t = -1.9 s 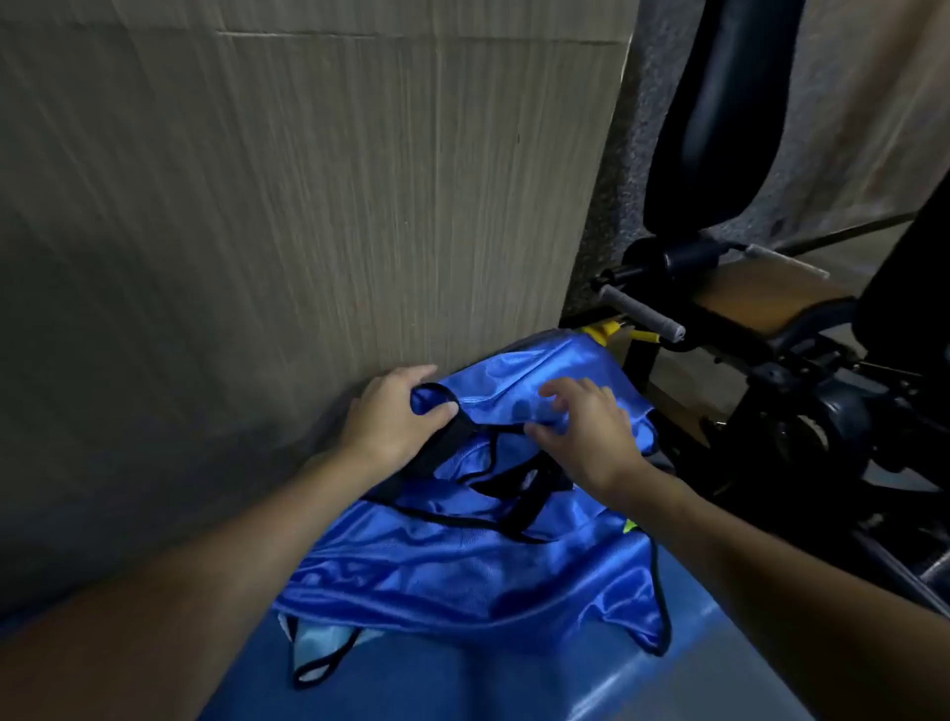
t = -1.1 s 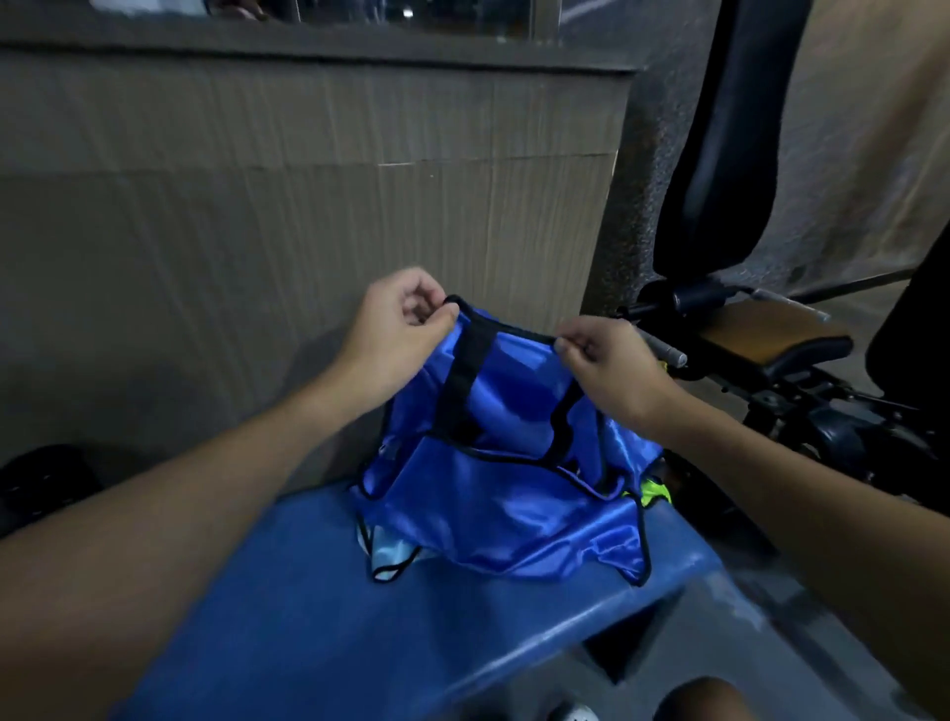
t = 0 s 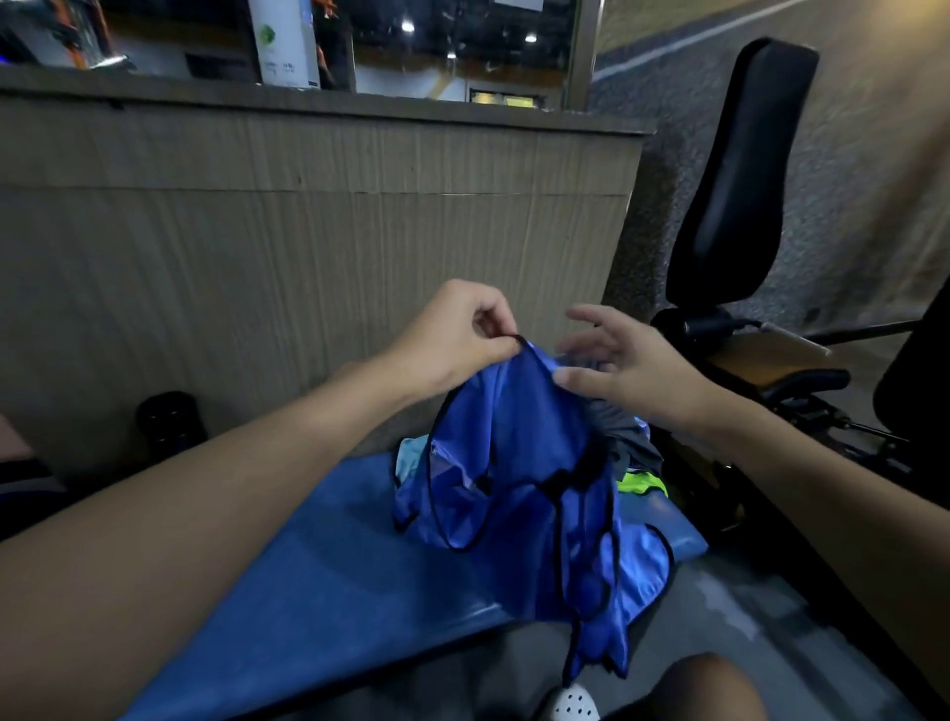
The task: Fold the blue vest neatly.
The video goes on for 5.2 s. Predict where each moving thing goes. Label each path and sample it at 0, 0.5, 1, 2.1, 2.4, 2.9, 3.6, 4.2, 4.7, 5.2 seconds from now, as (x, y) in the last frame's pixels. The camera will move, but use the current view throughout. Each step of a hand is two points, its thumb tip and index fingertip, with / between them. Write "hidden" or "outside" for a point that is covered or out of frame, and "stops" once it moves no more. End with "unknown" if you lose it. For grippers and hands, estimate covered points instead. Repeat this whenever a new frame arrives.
shiny blue vest with black trim: (531, 498) (545, 514) (548, 523) (561, 519) (553, 531) (578, 536) (619, 554) (628, 544) (588, 563) (587, 549)
left hand: (512, 349)/(510, 345) (529, 387)/(517, 390) (558, 378)/(562, 365) (578, 375)/(567, 375) (592, 371)/(570, 363) (582, 382)/(586, 378) (640, 380)/(639, 362) (649, 433)/(643, 432) (616, 409)/(631, 408) (554, 444)/(550, 456)
right hand: (559, 377)/(560, 325) (611, 345)/(607, 347) (604, 343)/(594, 348) (650, 330)/(652, 339) (607, 373)/(609, 366) (640, 351)/(623, 352) (670, 370)/(665, 366) (690, 360)/(685, 374) (641, 442)/(643, 417) (702, 386)/(726, 397)

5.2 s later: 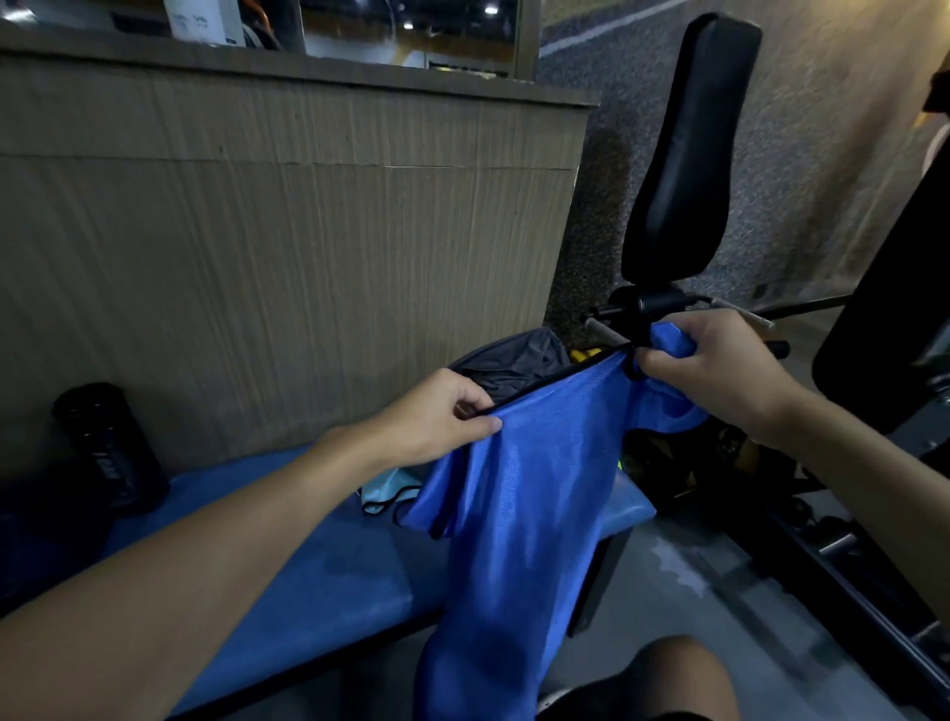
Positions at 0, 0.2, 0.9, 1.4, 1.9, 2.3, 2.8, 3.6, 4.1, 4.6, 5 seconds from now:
shiny blue vest with black trim: (527, 520) (530, 519) (538, 513) (548, 518) (548, 517) (532, 518) (528, 517) (515, 500) (491, 505) (492, 502) (483, 533)
left hand: (496, 420)/(492, 432) (515, 392)/(517, 408) (508, 376)/(511, 376) (530, 424)/(521, 398) (503, 344)/(518, 351) (502, 324)/(501, 321) (493, 355)/(493, 348) (448, 299)/(455, 311) (367, 290)/(398, 303) (388, 329)/(404, 316) (539, 391)/(510, 346)
right hand: (635, 357)/(658, 366) (585, 378)/(589, 341) (573, 386)/(575, 359) (572, 358)/(592, 372) (577, 376)/(580, 354) (548, 384)/(560, 387) (577, 336)/(584, 347) (576, 343)/(568, 359) (583, 324)/(567, 344) (568, 307)/(608, 345) (524, 328)/(532, 329)

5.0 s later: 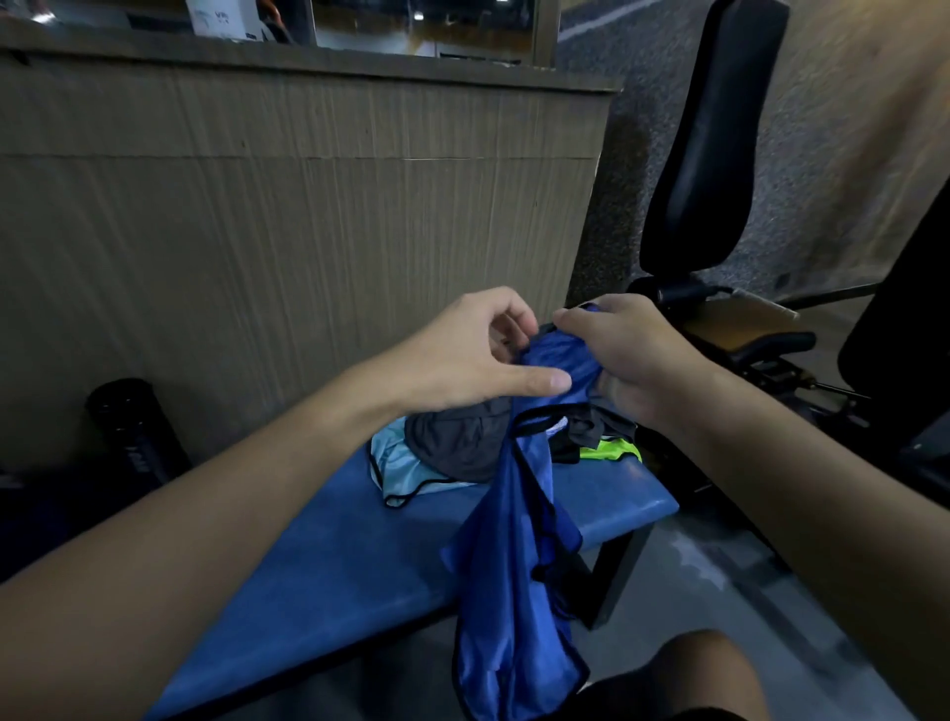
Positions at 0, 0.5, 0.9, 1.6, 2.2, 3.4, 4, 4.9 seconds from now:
shiny blue vest with black trim: (512, 528) (499, 517) (489, 504) (399, 515) (356, 521) (378, 529) (415, 550) (374, 533)
left hand: (570, 384)/(538, 339) (502, 320)/(517, 331) (502, 331)/(498, 315) (361, 269)/(380, 273) (371, 270)/(348, 295) (333, 344)/(321, 350) (438, 387)/(432, 385) (365, 333)/(368, 333)
right hand: (550, 321)/(560, 322) (527, 308)/(537, 312) (507, 298)/(518, 325) (403, 392)/(422, 391) (384, 433)/(406, 435) (466, 417)/(478, 431) (452, 373)/(455, 382) (429, 429)/(459, 438)

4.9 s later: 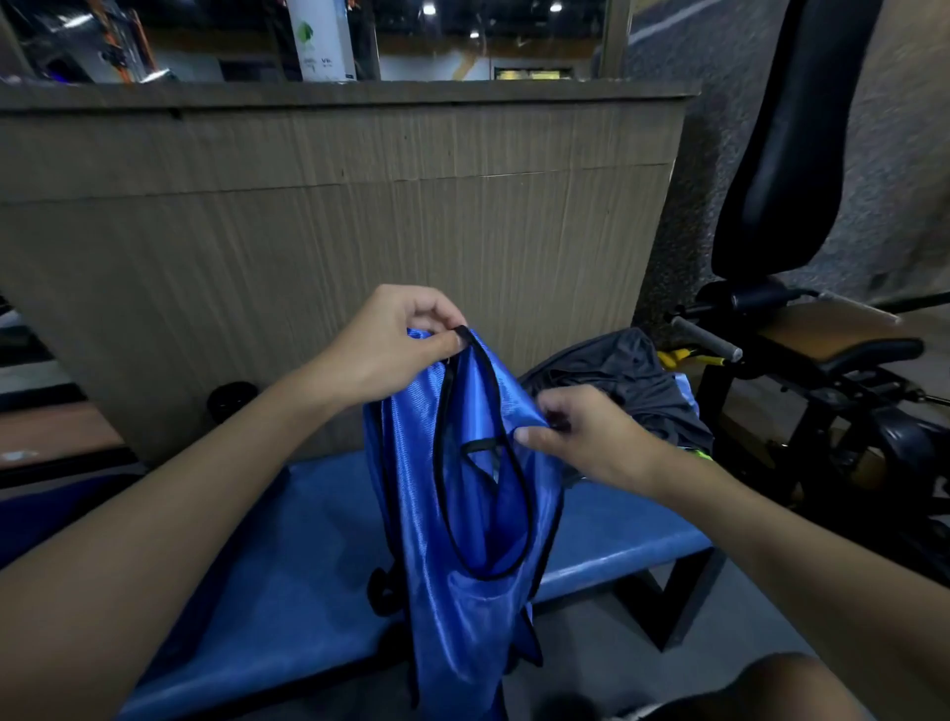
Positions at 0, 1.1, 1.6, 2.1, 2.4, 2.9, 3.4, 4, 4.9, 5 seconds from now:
shiny blue vest with black trim: (468, 528) (504, 543) (493, 539) (490, 537) (496, 537) (512, 539) (527, 538) (557, 525) (545, 520) (546, 520)
left hand: (459, 340)/(463, 341) (498, 370)/(491, 378) (501, 360)/(497, 369) (526, 373)/(531, 371) (498, 321)/(507, 323) (499, 312)/(500, 311) (512, 400)/(513, 356) (502, 408)/(513, 375) (466, 350)/(490, 344) (472, 352)/(503, 355)
right hand: (514, 432)/(544, 442) (556, 388)/(602, 398) (541, 395)/(548, 391) (530, 395)/(503, 370) (535, 397)/(543, 389) (521, 405)/(529, 401) (546, 360)/(556, 364) (563, 341)/(578, 348) (579, 344)/(598, 347) (577, 340)/(598, 343)

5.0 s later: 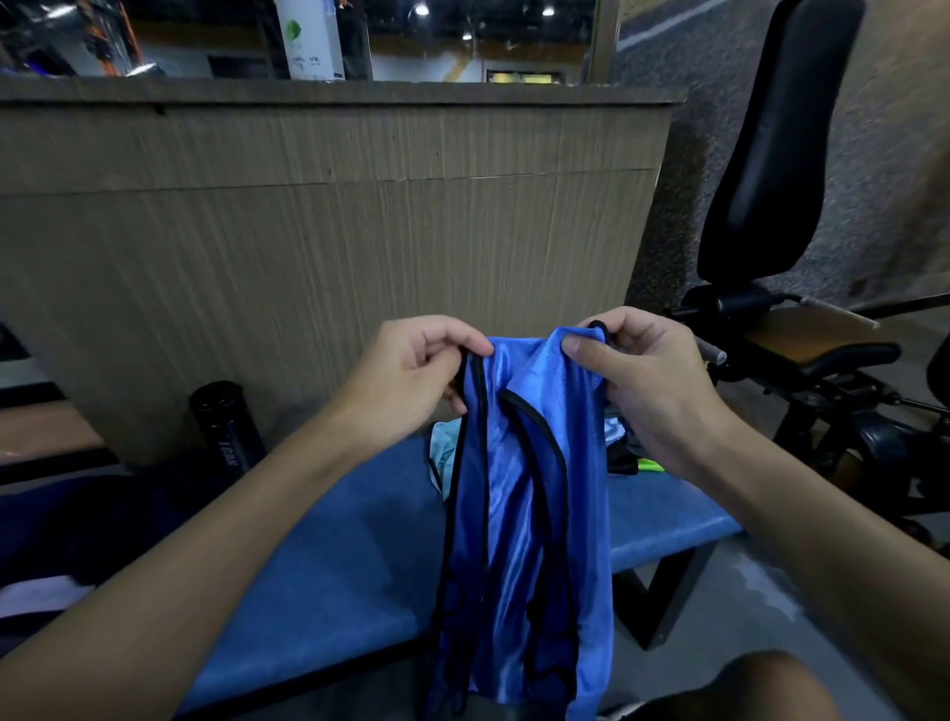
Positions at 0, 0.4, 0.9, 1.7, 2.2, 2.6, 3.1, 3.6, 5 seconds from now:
shiny blue vest with black trim: (527, 520) (524, 520) (527, 519) (491, 526) (542, 529) (547, 528) (543, 527) (535, 520) (550, 539)
left hand: (457, 352)/(487, 356) (481, 347)/(492, 344) (510, 367)/(500, 366) (501, 376)/(500, 374) (499, 385)/(495, 390) (500, 380)/(501, 382) (498, 372)/(498, 374) (490, 347)/(500, 350) (524, 412)/(531, 428)
right hand: (560, 342)/(580, 345) (556, 349)/(585, 353) (549, 348)/(588, 354) (551, 394)/(574, 395) (565, 369)/(585, 367) (571, 371)/(565, 363) (578, 358)/(582, 368) (579, 354)/(583, 361) (529, 359)/(544, 367)

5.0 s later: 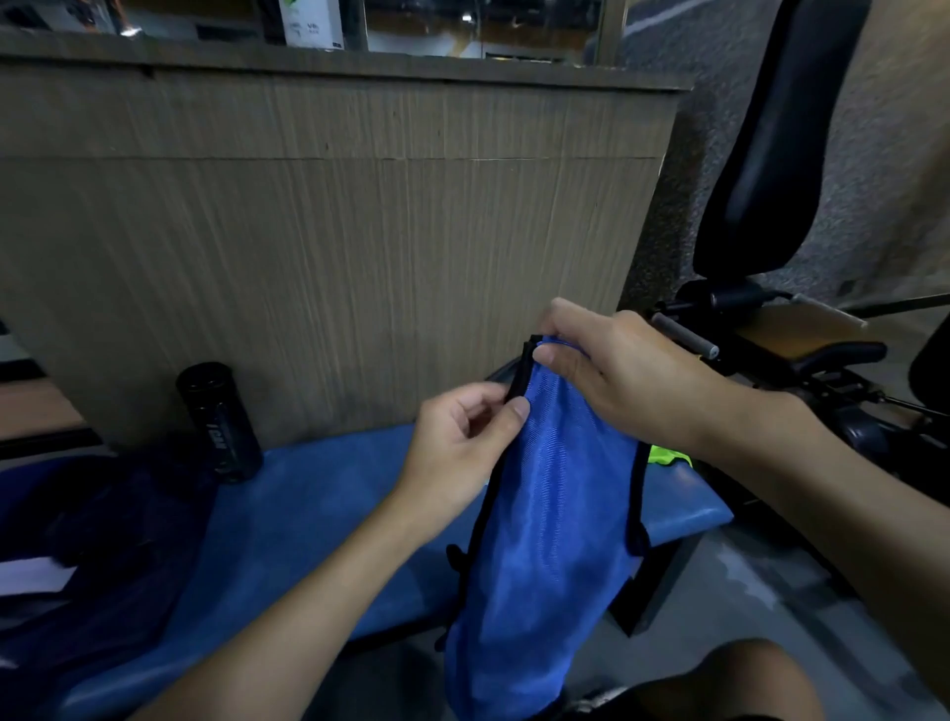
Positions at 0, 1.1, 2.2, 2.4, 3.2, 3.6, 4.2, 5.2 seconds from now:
shiny blue vest with black trim: (549, 528) (421, 483) (525, 468) (516, 472) (494, 464) (471, 466) (464, 467) (448, 469)
left hand: (524, 400)/(532, 416) (438, 377)/(431, 386) (560, 401)/(554, 391) (546, 396)/(544, 388) (347, 483)/(341, 468) (341, 481)/(332, 480) (356, 493)/(345, 488) (343, 486)/(338, 466)
right hand: (533, 345)/(548, 354) (608, 325)/(618, 350) (622, 388)/(635, 381) (619, 389)/(640, 371) (388, 461)/(386, 445) (387, 481)/(384, 474) (408, 503)/(395, 515) (401, 529)/(378, 541)

